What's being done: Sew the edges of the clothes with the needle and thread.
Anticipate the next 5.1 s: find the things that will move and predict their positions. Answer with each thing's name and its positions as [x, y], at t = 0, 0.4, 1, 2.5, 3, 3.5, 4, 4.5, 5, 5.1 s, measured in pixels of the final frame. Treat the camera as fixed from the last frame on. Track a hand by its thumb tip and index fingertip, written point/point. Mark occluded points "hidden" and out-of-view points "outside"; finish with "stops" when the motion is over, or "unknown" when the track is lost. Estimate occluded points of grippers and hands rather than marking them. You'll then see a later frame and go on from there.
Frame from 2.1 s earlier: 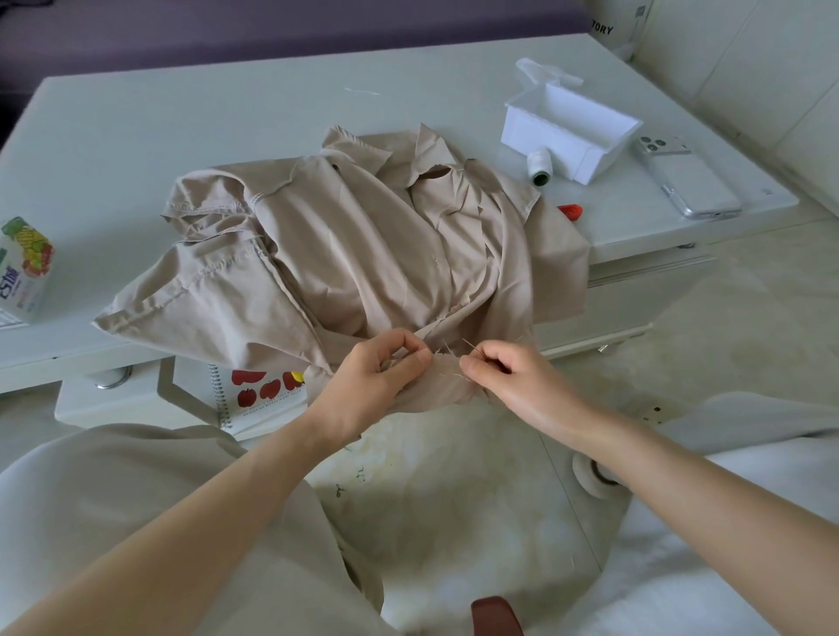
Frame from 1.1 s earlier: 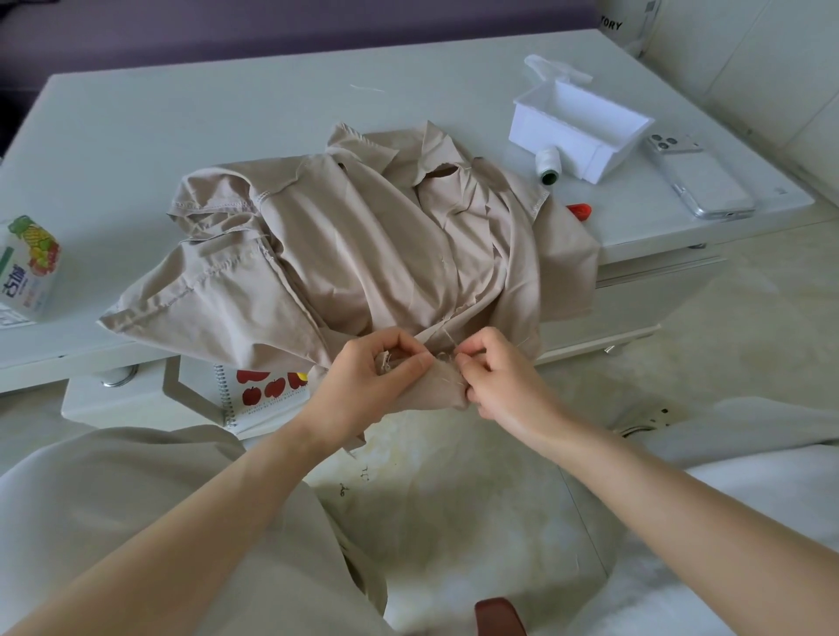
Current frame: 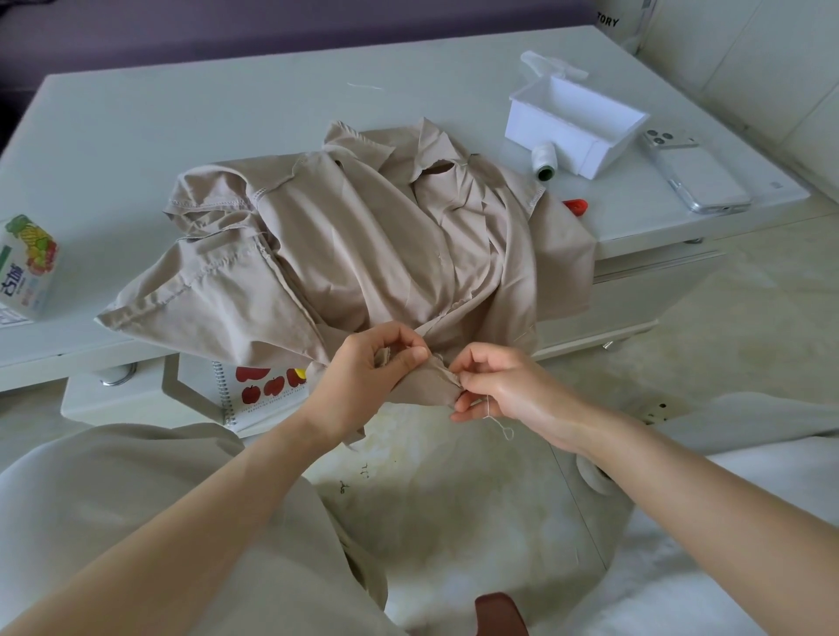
sewing needle with white thread: [452, 372] [452, 376] [442, 368] [432, 330] [410, 290] [402, 284] [424, 228] [526, 357] [478, 312] [456, 295]
left hand: [425, 347]/[427, 361] [426, 348]/[430, 362] [429, 349]/[431, 363] [412, 323]/[433, 337] [410, 292]/[428, 312] [399, 275]/[422, 291] [386, 290]/[399, 305] [384, 280]/[400, 293] [418, 299]/[430, 317] [419, 305]/[431, 321]
right hand: [452, 377]/[448, 381] [455, 380]/[449, 387] [432, 379]/[430, 387] [433, 337]/[422, 334] [427, 285]/[415, 273] [401, 294]/[388, 282] [415, 250]/[410, 268] [529, 375]/[524, 384] [494, 307]/[474, 321] [468, 289]/[442, 305]

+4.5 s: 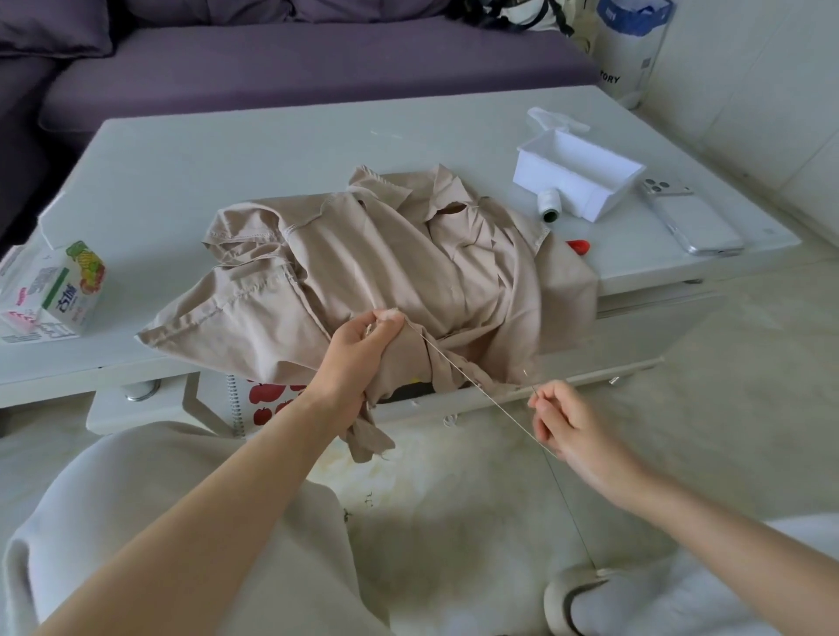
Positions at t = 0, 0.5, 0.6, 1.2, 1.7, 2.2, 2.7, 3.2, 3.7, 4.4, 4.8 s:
sewing needle with white thread: [532, 386] [487, 341] [467, 324] [465, 326] [460, 335] [456, 338] [448, 366] [442, 358] [437, 347] [416, 326] [415, 333]
left hand: [400, 309]/[415, 321] [431, 327]/[442, 344] [433, 333]/[443, 347] [427, 356]/[429, 359] [418, 337]/[424, 349] [420, 335]/[427, 345] [419, 339]/[424, 348] [427, 342]/[431, 347] [428, 345]/[435, 350] [422, 338]/[428, 341] [414, 337]/[418, 342]
right hand: [535, 403]/[530, 412] [502, 337]/[483, 350] [478, 319]/[454, 334] [449, 331]/[459, 356] [465, 328]/[449, 335] [470, 348]/[457, 345] [458, 364]/[462, 374] [448, 359]/[450, 366] [438, 349]/[438, 353] [426, 387]/[434, 398] [453, 473]/[430, 450]

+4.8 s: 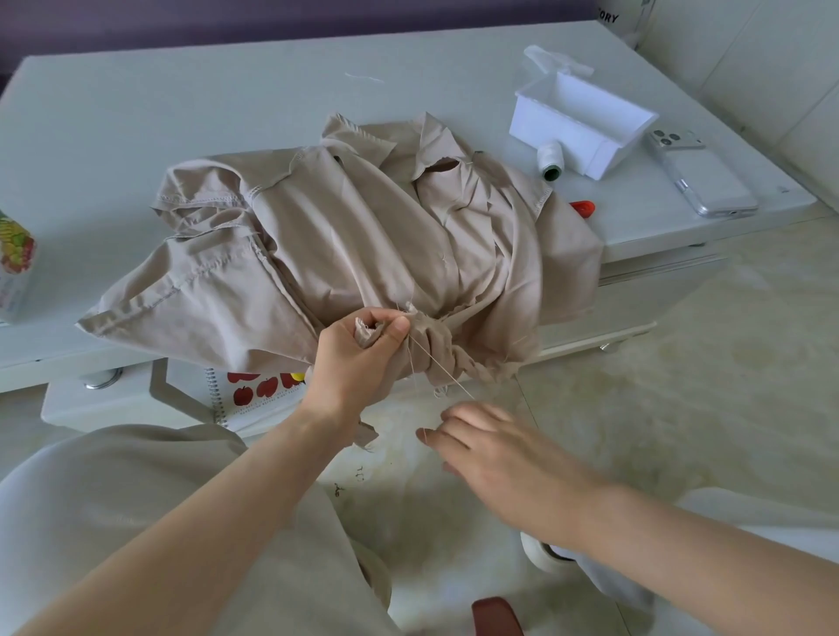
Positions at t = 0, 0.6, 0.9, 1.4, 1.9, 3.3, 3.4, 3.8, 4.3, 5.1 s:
sewing needle with white thread: [404, 311] [438, 328] [434, 333] [500, 277] [550, 370] [444, 370] [446, 372] [450, 373] [445, 368] [443, 362]
left hand: [402, 316]/[408, 322] [436, 340]/[443, 347] [438, 351]/[445, 360] [434, 352]/[439, 369] [419, 337]/[426, 360] [415, 337]/[417, 353] [416, 337]/[420, 355] [419, 342]/[426, 359] [428, 346]/[431, 367] [423, 348]/[435, 369]
right hand: [448, 461]/[423, 437] [464, 318]/[455, 322] [434, 321]/[423, 340] [502, 280]/[485, 292] [556, 373]/[542, 388] [449, 366]/[430, 372] [449, 374]/[434, 380] [448, 377]/[445, 390] [431, 372]/[419, 383] [433, 364]/[431, 372]

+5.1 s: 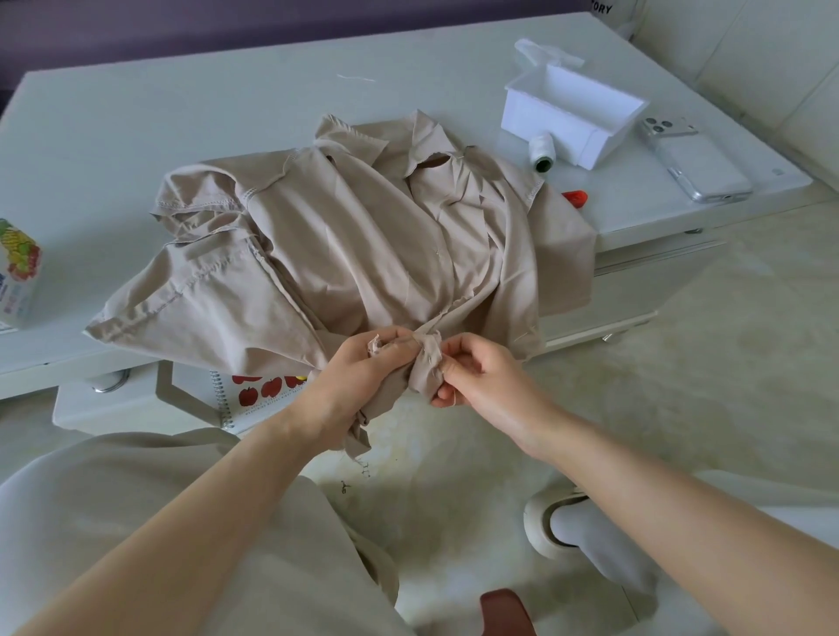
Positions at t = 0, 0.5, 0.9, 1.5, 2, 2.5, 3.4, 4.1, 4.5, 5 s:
sewing needle with white thread: [439, 353] [430, 338] [400, 340] [418, 275] [490, 384] [497, 387] [458, 317] [462, 320] [455, 309] [430, 356]
left hand: [419, 340]/[430, 360] [413, 339]/[423, 356] [412, 329]/[412, 351] [413, 329]/[415, 354] [385, 317]/[396, 329] [387, 314]/[400, 328] [412, 337]/[415, 350] [403, 331]/[402, 349] [396, 329]/[400, 341] [393, 327]/[397, 342]
right hand: [429, 356]/[427, 363] [429, 343]/[425, 337] [403, 340]/[400, 329] [409, 297]/[402, 308] [488, 393]/[481, 406] [506, 398]/[503, 413] [438, 329]/[456, 349] [441, 329]/[471, 348] [478, 319]/[447, 311] [439, 359]/[443, 364]

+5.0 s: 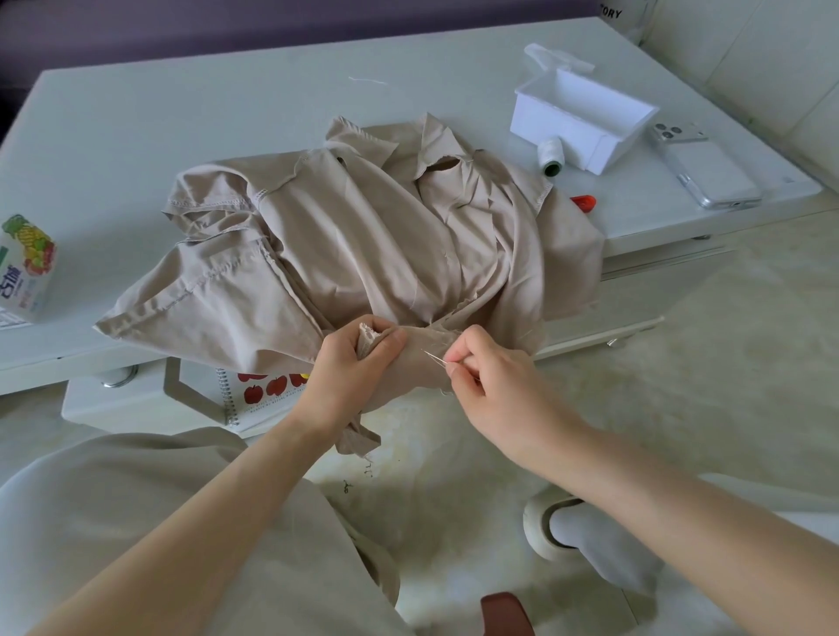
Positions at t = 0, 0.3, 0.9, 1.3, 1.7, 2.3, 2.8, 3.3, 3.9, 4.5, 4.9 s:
sewing needle with white thread: [438, 358] [432, 358] [419, 337] [400, 320] [391, 312] [362, 297] [380, 306] [385, 301] [434, 312] [518, 290] [528, 334]
left hand: [401, 329]/[405, 344] [404, 330]/[408, 346] [411, 328]/[413, 339] [402, 324]/[410, 334] [391, 316]/[401, 324] [378, 314]/[388, 320] [393, 329]/[396, 348] [398, 332]/[401, 348] [425, 365]/[428, 375] [425, 386]/[425, 393] [421, 435]/[425, 433]
right hand: [447, 362]/[451, 367] [439, 361]/[442, 365] [422, 336]/[422, 342] [416, 363]/[411, 350] [418, 367]/[410, 386] [416, 365]/[408, 389] [479, 468]/[444, 453] [470, 355]/[452, 333] [431, 295]/[419, 309] [523, 291]/[500, 306] [534, 341]/[526, 355]

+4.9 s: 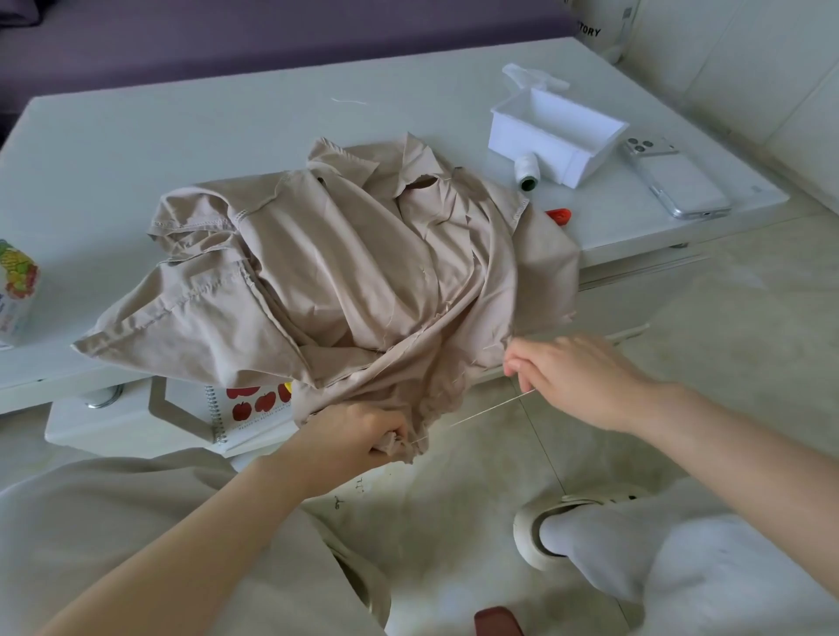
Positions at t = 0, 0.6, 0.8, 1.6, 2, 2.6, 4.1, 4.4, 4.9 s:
sewing needle with white thread: [506, 345] [492, 336] [427, 355] [417, 388] [414, 394] [410, 391] [405, 381] [377, 368] [366, 376]
left hand: [403, 449]/[407, 446] [415, 415]/[409, 423] [413, 394]/[408, 408] [387, 367]/[392, 381] [389, 367]/[392, 383] [394, 369]/[397, 386] [388, 369]/[402, 381] [385, 364]/[400, 368] [383, 370]/[392, 387]
right hand: [512, 352]/[505, 366] [497, 332]/[484, 346] [435, 351]/[421, 364] [417, 384]/[397, 391] [410, 392]/[411, 409] [409, 389]/[414, 407] [401, 385]/[386, 382] [426, 351]/[413, 323] [369, 368]/[373, 376]

